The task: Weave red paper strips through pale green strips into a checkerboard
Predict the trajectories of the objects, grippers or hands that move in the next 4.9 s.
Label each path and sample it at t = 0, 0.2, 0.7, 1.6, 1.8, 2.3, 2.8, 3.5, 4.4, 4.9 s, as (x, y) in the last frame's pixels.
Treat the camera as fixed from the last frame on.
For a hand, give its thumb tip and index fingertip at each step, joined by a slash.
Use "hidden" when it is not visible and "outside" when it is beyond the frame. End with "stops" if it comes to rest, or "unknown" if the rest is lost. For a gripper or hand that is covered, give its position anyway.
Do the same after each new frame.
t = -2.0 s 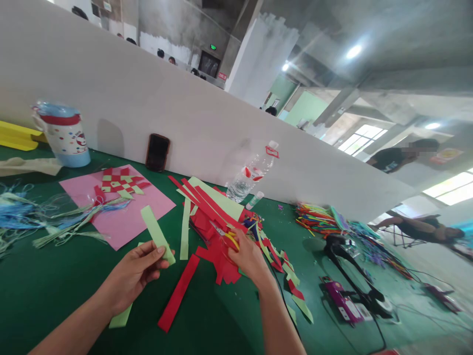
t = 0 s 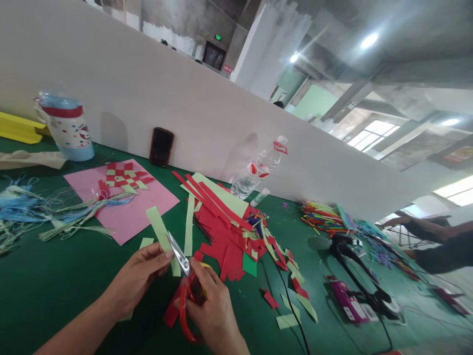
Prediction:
pale green paper strip: (163, 240) (163, 240) (164, 241) (164, 242) (164, 242) (164, 240) (142, 244) (121, 275) (135, 260) (135, 260)
red and yellow scissors: (188, 276) (190, 273) (190, 280) (189, 280) (190, 280) (251, 265) (254, 279) (258, 280) stops
pale green paper strip: (189, 224) (189, 224) (189, 224) (189, 224) (189, 224) (189, 224) (189, 224) (188, 225) (186, 265) (182, 261)
left hand: (175, 252)/(173, 258) (174, 252)/(170, 259) (174, 254)/(174, 258) (174, 253)/(173, 261) (175, 254)/(174, 260) (170, 246)/(172, 252) (145, 261)/(146, 245) (124, 265)/(128, 241) (190, 265)/(197, 257) (191, 259)/(185, 274)
right hand: (183, 300)/(187, 258) (184, 298)/(191, 256) (184, 313)/(190, 262) (180, 306)/(188, 263) (181, 307)/(188, 263) (251, 278)/(260, 255) (256, 284)/(256, 266) (189, 208)/(189, 211) (205, 236)/(203, 244) (182, 257)/(188, 239)

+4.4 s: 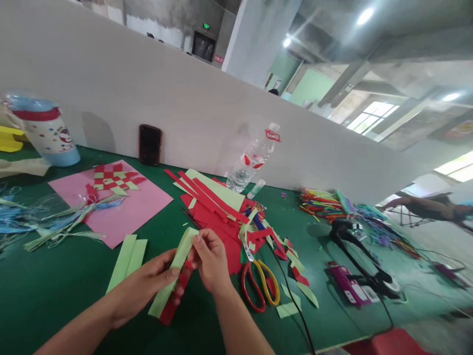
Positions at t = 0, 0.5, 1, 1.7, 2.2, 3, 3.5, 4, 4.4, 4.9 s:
pale green paper strip: (176, 264) (171, 260) (180, 253) (185, 248) (183, 251) (185, 247) (185, 257) (177, 263) (181, 255) (182, 253)
left hand: (182, 263)/(190, 255) (183, 257)/(179, 272) (182, 260)/(182, 274) (184, 260)/(180, 277) (181, 256)/(183, 274) (185, 267)/(177, 282) (187, 277)/(176, 289) (181, 262)/(182, 278) (180, 260)/(176, 279) (178, 260)/(177, 271)
right hand: (196, 233)/(196, 240) (172, 256)/(181, 237) (189, 237)/(188, 249) (180, 244)/(182, 258) (180, 245)/(181, 261) (180, 242)/(182, 254) (202, 230)/(196, 232) (188, 239)/(184, 240) (192, 235)/(188, 238) (195, 233)/(188, 238)

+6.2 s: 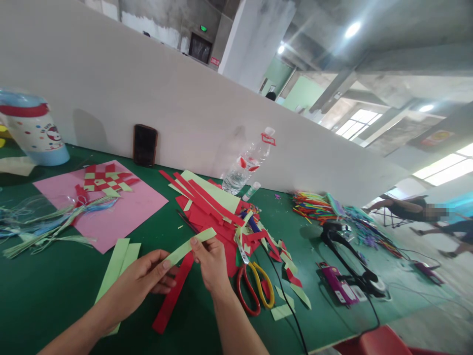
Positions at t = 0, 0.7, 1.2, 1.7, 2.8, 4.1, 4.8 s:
pale green paper strip: (185, 249) (185, 257) (163, 260) hidden (121, 267) stops
red paper strip: (189, 196) (189, 196) (189, 196) (189, 196) (189, 197) (154, 267) (156, 246)
left hand: (174, 258)/(173, 267) (174, 261)/(168, 275) (142, 273)/(135, 273) unknown
right hand: (192, 235)/(193, 247) (209, 229)/(203, 234) (206, 229)/(199, 230) (193, 237)/(188, 236) (198, 206)/(202, 200) (179, 276)/(175, 280) (171, 257)/(175, 256)

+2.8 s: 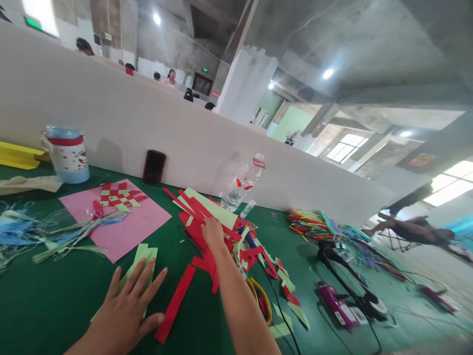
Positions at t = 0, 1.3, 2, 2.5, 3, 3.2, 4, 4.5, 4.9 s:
red paper strip: (190, 213) (162, 269) (162, 253) (154, 253) (153, 252) (154, 251) (152, 252) (150, 253) (166, 301)
left hand: (162, 305)/(168, 271) (160, 245)/(168, 244) (160, 248)/(160, 236) (163, 246)/(152, 231) (162, 246)/(154, 231) (156, 242)/(153, 232) (139, 238)/(149, 225) (160, 246)/(161, 248) (183, 292)/(173, 322)
right hand: (198, 221)/(201, 216) (183, 275)/(179, 282) (175, 263)/(178, 264) (168, 275)/(175, 257) (177, 263)/(178, 271) (177, 262)/(179, 272) (176, 262)/(177, 272) (171, 268)/(172, 276) (167, 294)/(163, 280)

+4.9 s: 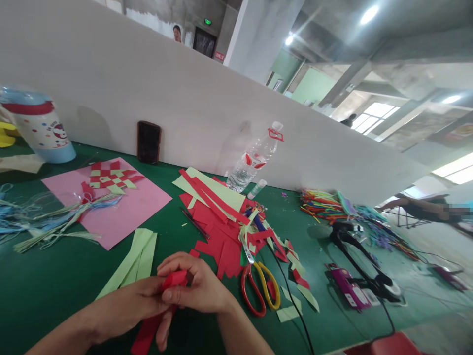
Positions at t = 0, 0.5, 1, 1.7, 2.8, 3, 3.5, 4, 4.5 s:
red paper strip: (161, 306) (166, 298) (180, 269) (184, 256) (162, 247) (157, 251) stops
red paper strip: (173, 300) (173, 300) (173, 300) (173, 300) (175, 283) (167, 289) (173, 269) (180, 266) (184, 269)
left hand: (183, 291)/(173, 322) (180, 299)/(186, 315) (181, 274)/(174, 295) (176, 263)/(170, 285) (153, 248)/(154, 230) (166, 264)/(176, 252) (174, 264)/(183, 275) (179, 268)/(183, 276) (177, 282)/(179, 284)
right hand: (162, 298)/(159, 277) (179, 261)/(181, 265) (198, 240)/(196, 248) (206, 233)/(205, 241) (175, 317)/(169, 322) (188, 289)/(183, 296) (202, 233)/(202, 245) (198, 236)/(198, 245) (201, 236)/(202, 247)

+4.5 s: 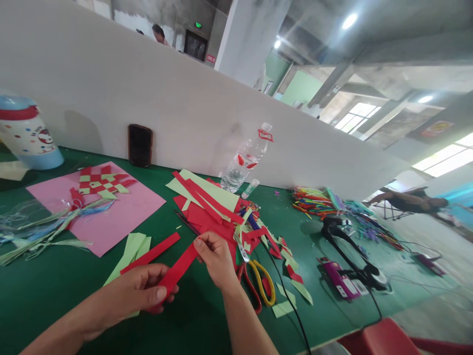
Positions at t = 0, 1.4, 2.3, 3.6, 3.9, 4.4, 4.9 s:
red paper strip: (177, 270) (138, 261) (145, 285) stops
red paper strip: (199, 199) (197, 197) (146, 277) (166, 231) (177, 233) (178, 250) (169, 260)
left hand: (171, 284)/(174, 286) (129, 247)/(124, 260) (150, 252)/(159, 232) (155, 252)/(166, 234) (167, 263)/(174, 253) (170, 276)/(156, 286) (170, 266)/(169, 281)
right hand: (195, 237)/(196, 247) (213, 216)/(210, 208) (160, 296)/(159, 289) (166, 256)/(170, 250) (168, 254)/(171, 253) (179, 244)/(180, 239) (170, 251)/(171, 249)

